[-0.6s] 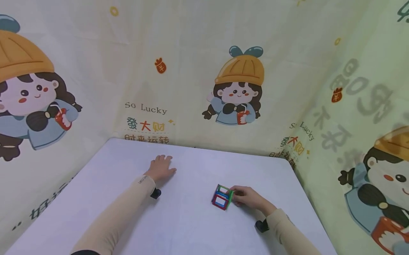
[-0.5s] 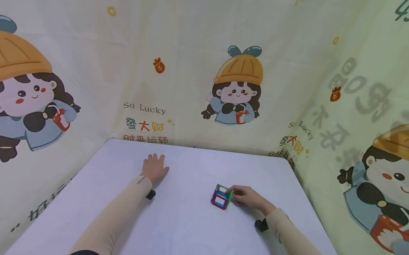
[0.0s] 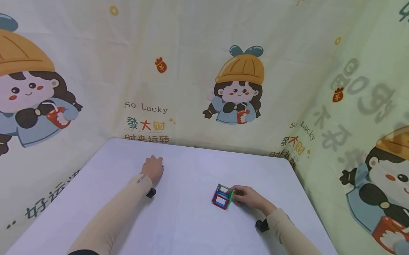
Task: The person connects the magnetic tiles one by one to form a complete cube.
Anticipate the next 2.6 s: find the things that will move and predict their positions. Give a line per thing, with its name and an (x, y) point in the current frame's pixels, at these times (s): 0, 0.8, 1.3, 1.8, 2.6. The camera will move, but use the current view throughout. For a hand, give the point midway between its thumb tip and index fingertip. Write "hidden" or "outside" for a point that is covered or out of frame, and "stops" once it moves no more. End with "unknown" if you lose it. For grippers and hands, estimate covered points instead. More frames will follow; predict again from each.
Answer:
orange square magnetic tile: hidden hidden (193, 167) (211, 171) (223, 191)
left hand: (158, 167) (173, 169) (192, 171) (207, 177) (216, 197)

